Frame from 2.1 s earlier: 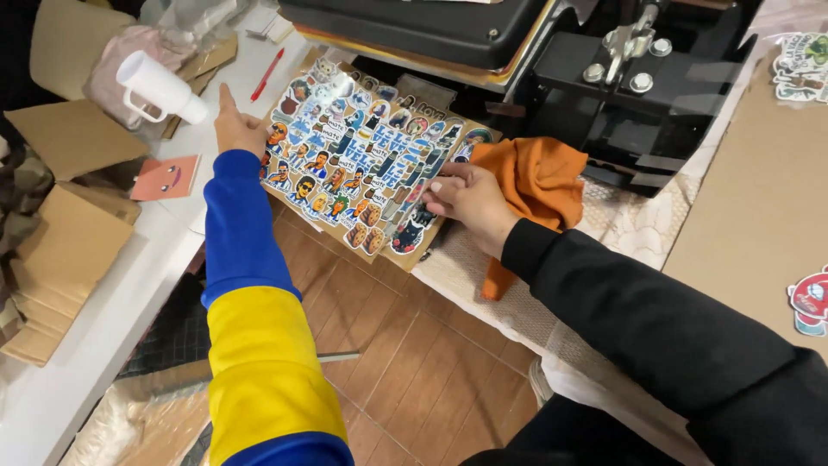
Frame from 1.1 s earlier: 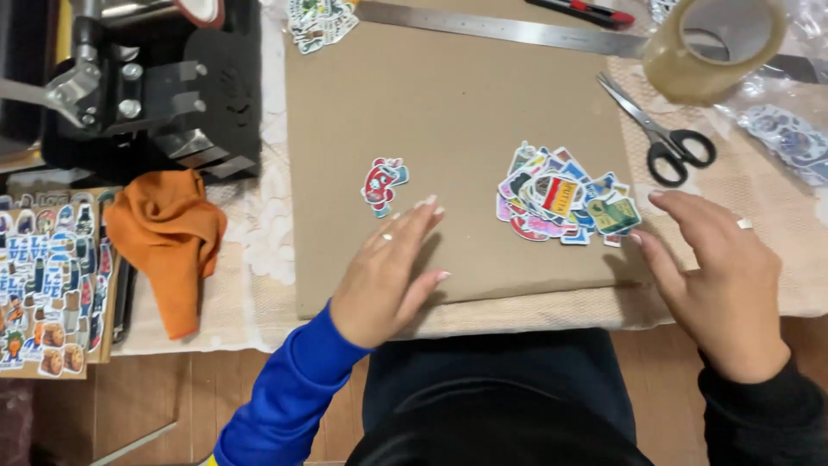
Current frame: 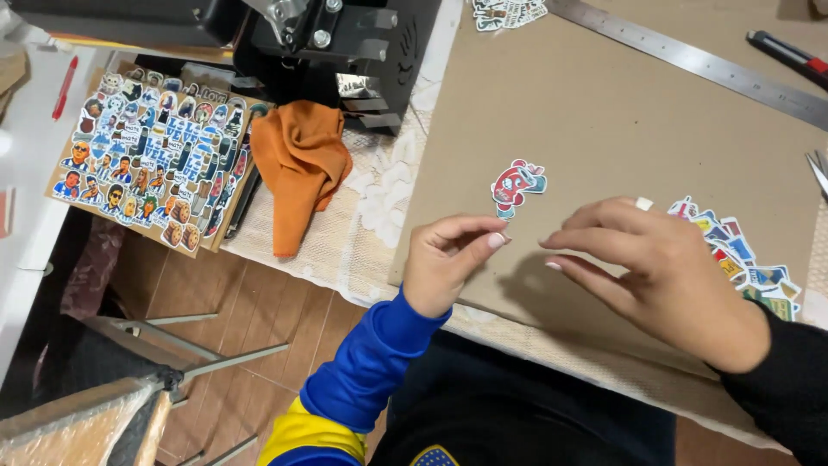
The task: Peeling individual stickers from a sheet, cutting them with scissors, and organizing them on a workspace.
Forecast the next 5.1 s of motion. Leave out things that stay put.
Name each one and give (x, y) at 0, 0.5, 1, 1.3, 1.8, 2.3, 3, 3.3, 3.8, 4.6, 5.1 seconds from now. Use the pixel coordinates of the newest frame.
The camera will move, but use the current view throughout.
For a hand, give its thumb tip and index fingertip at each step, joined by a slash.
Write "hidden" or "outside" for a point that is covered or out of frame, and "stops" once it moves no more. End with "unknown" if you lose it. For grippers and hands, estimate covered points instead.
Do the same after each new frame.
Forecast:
black-handled scissors: (820, 179) (820, 179) (820, 179) (820, 179) (820, 179) (820, 179) (820, 179) (820, 179) (820, 179) (820, 179) outside
left hand: (500, 239)/(502, 223) (481, 246)/(482, 233) (470, 245)/(470, 234) (470, 246)/(471, 230) (470, 247)/(471, 237) (470, 248)/(476, 243) (465, 241)/(471, 236) (463, 241)/(470, 235) (486, 209)/(502, 162) (594, 253)/(589, 251) (602, 280)/(600, 277)
right hand: (557, 265)/(548, 243) (500, 241)/(491, 231) (476, 242)/(479, 227) (476, 238)/(478, 238) (512, 274)/(508, 251) (541, 179)/(536, 122) (390, 7)/outside (395, 11)/outside (546, 196)/(572, 90) outside outside

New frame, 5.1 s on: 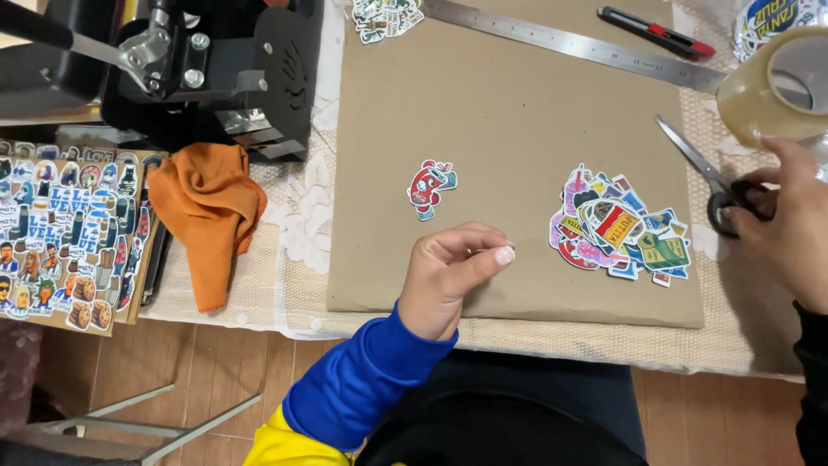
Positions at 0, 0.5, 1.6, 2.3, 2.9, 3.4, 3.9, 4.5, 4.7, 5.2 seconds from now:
black-handled scissors: (715, 181) (739, 166) (653, 328) (650, 326) (617, 297) (578, 296) (641, 142) (632, 137) stops
left hand: (509, 254)/(507, 252) (537, 248)/(537, 241) (591, 247)/(599, 237) (595, 252)/(606, 241) (523, 247)/(476, 127) (488, 242)/(452, 153) (369, 232)/(288, 213) (374, 228)/(314, 211) (376, 228)/(319, 206) (374, 223)/(321, 199)
right hand: (731, 213)/(762, 142) (741, 204)/(773, 150) (622, 389)/(725, 303) (619, 379)/(731, 300) (640, 331)/(682, 304) (608, 327)/(620, 286) (653, 175)/(682, 91) (613, 226)/(624, 148) (614, 251)/(645, 180) (639, 235)/(639, 189)

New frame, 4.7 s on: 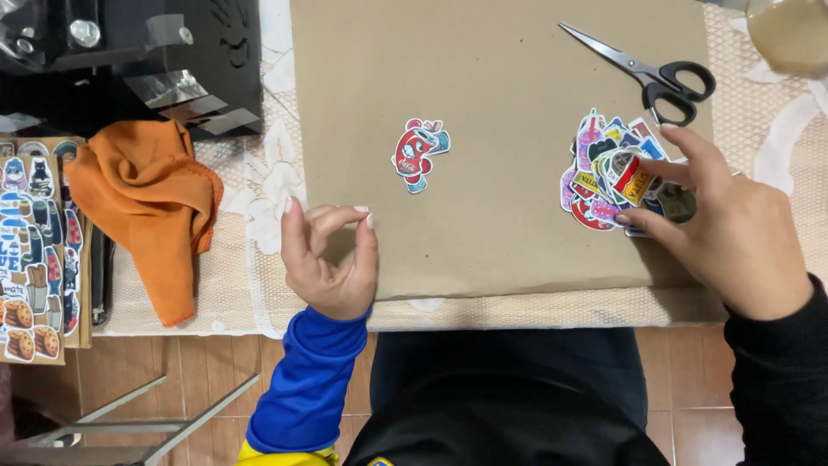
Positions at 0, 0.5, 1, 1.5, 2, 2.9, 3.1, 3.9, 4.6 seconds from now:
red and yellow jar sticker: (633, 180) (639, 179) (591, 225) (605, 241) (613, 240) (526, 239) (530, 228) stops
left hand: (362, 220)/(290, 206) (360, 215)/(291, 197) (541, 302)/(478, 158) (561, 280)/(502, 147) (552, 275)/(478, 150) (491, 245)/(468, 186) (495, 251)/(492, 215) (514, 267)/(470, 194) (522, 261)/(518, 255)
right hand: (632, 217)/(671, 133) (661, 197)/(663, 144) (629, 228)/(676, 141) (623, 246)/(685, 149) (615, 237)/(712, 156) (537, 238)/(581, 172) (546, 230)/(598, 164) (574, 264)/(670, 219) (695, 109)/(720, 9)

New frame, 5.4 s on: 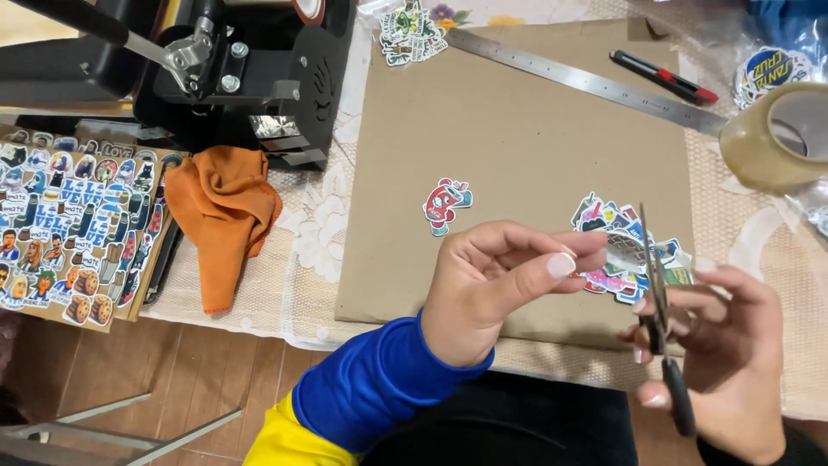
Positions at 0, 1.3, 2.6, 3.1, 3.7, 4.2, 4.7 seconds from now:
black-handled scissors: (662, 330) (638, 318) (647, 177) stops
oval brown and white sticker: (626, 251) (626, 251) (626, 251) (624, 249) (635, 239) (608, 262) (612, 272)
left hand: (563, 265)/(568, 260) (540, 248)/(540, 237) (485, 244)/(430, 181) (481, 245)/(431, 187) (486, 251)/(439, 193) (595, 288)/(569, 178) (600, 283)/(587, 192)
right hand: (649, 402)/(704, 274) (619, 363)/(738, 279) (672, 209)/(694, 135) (635, 288)/(651, 219) (653, 264)/(657, 216) (635, 276)/(685, 212) (623, 299)/(688, 229)

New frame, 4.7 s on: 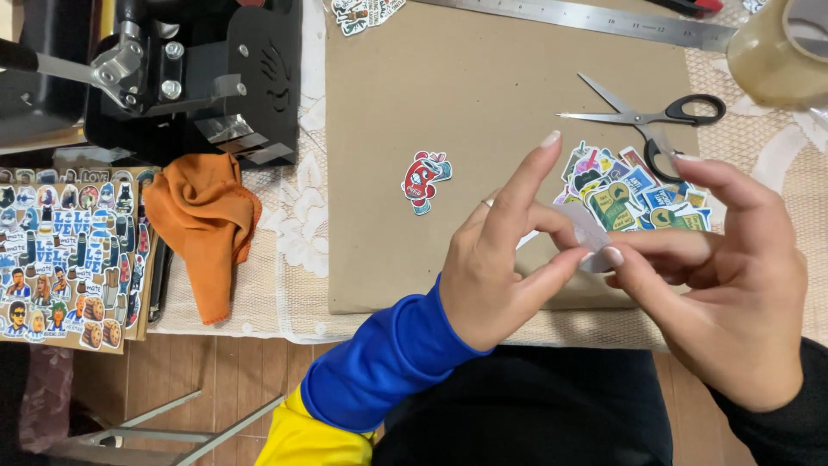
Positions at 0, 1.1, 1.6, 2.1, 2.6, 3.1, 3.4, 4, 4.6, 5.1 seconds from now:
black-handled scissors: (642, 120) (642, 120) (642, 120) (643, 119) (669, 114) (620, 329) (602, 323) (605, 314) (617, 255) (553, 254)
oval brown and white sticker: (589, 236) (503, 172) stops
left hand: (583, 247)/(548, 149) (441, 227)/(395, 166) (498, 243)/(445, 183) (486, 227)/(428, 154) (493, 236)/(431, 155) (514, 265)/(449, 156) (516, 267)/(459, 155) (511, 255)/(448, 163) (468, 265)/(498, 228) (489, 263)/(507, 231)
right hand: (611, 261)/(679, 171) (525, 219)/(520, 190) (534, 278)/(528, 240) (672, 129)/(671, 83) (685, 144)/(679, 106) (578, 380)/(598, 327) (559, 377)/(575, 331) (563, 353)/(593, 320) (569, 276)/(596, 259) (541, 281)/(539, 253)

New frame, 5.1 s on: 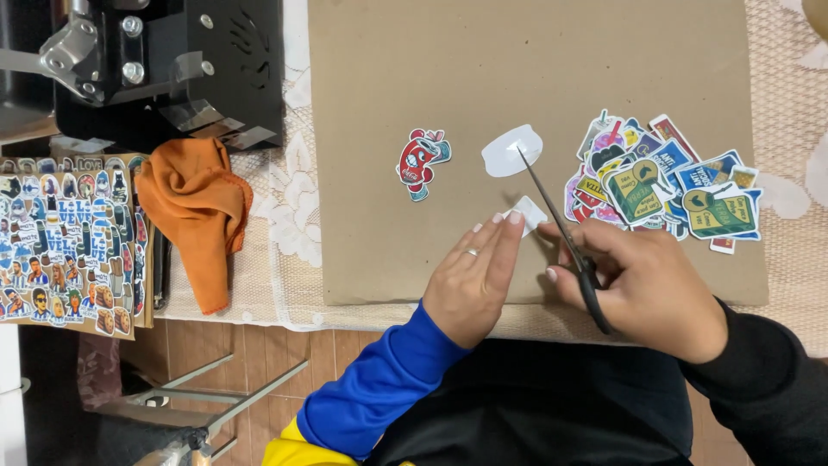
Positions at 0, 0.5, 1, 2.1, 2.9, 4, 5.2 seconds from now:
black-handled scissors: (569, 246) (566, 237) (565, 276) (756, 166) (634, 147) (613, 143) (683, 111)
oval brown and white sticker: (511, 151) (511, 151) (511, 151) (511, 151) (517, 144) (522, 141) (485, 160)
left hand: (495, 256)/(515, 223) (497, 257)/(498, 213) (466, 228)/(399, 159) (472, 193)/(510, 113) (486, 190)/(493, 98) (495, 190)/(495, 96) (370, 229)/(306, 187)
right hand: (554, 278)/(553, 245) (549, 263)/(566, 260) (578, 284)/(587, 276) (722, 203)/(760, 174) (684, 166)/(686, 154) (682, 138)/(663, 147) (474, 202)/(467, 143)

